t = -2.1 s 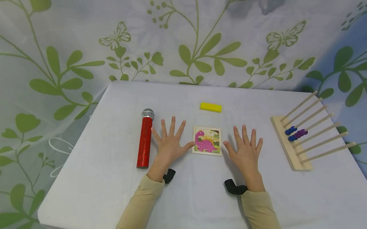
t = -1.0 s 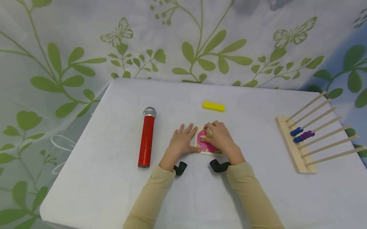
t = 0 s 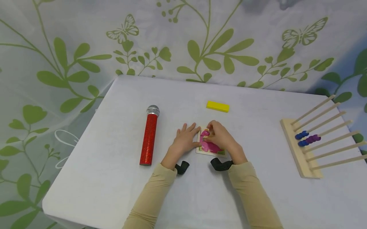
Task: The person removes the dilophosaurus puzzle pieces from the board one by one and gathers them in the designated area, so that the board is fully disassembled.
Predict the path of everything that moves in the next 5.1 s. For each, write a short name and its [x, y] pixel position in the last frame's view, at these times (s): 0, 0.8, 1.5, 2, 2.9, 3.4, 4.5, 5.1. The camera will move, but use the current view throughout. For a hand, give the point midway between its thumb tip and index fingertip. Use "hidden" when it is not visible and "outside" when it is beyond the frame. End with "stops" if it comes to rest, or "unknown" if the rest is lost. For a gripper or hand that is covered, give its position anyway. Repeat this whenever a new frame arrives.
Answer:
puzzle piece with pink dinosaur head: [205, 134] [236, 129] stops
cream puzzle piece with pink tab: [213, 134] [213, 134] [213, 134] [213, 133] [215, 135] [236, 135] [252, 132] [250, 131]
right hand: [209, 134] [241, 129] [218, 136] [218, 135] [218, 136] [241, 130] [259, 131] [232, 136]

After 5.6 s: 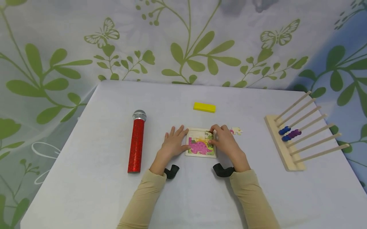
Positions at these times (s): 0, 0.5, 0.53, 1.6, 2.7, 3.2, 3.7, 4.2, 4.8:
corner puzzle piece with palm tree: [209, 135] [210, 134] [209, 134] [249, 132] stops
puzzle piece with pink dinosaur neck: [192, 142] [192, 142] [192, 142] [192, 142] [197, 139] [222, 140] stops
pink and yellow cross-shaped puzzle piece: [201, 142] [201, 142] [201, 142] [201, 142] [201, 142] [201, 142] [201, 142] [201, 143] [208, 140]
right hand: [212, 137] [213, 136] [214, 136] [228, 128] [205, 139] [227, 140] [221, 140] [206, 144] [215, 141]

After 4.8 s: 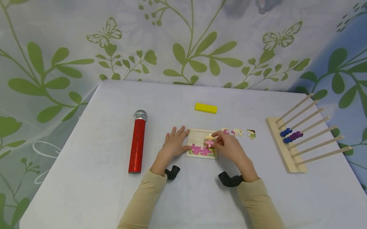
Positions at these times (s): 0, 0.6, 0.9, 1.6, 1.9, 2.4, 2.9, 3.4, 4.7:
pink and yellow cross-shaped puzzle piece: [209, 141] [238, 144] stops
yellow and green edge puzzle piece: [211, 145] [211, 145] [211, 145] [210, 144] [210, 144] [212, 145] [250, 144] stops
right hand: [216, 142] [242, 143] [223, 143] [214, 146] [214, 146] [219, 145] [254, 145] [224, 143] [197, 150]

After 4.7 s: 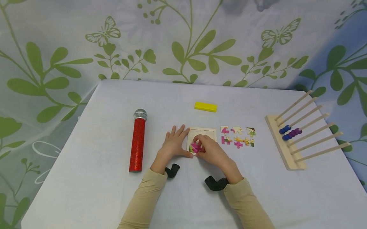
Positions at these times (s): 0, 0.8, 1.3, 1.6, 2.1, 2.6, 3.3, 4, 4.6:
pink and green corner puzzle piece: [194, 148] [225, 153] stops
pink puzzle piece with dinosaur belly: [202, 149] [202, 149] [202, 149] [201, 149] [201, 149] [230, 148] [239, 153] [245, 154] hidden
corner puzzle piece with pink dinosaur tail: [211, 150] [211, 150] [211, 150] [211, 150] [211, 150] [211, 150] [211, 150] [211, 148] [222, 150]
right hand: [198, 149] [228, 149] [220, 146] [206, 150] [207, 150] [235, 147] [235, 148] [213, 150] [226, 147]

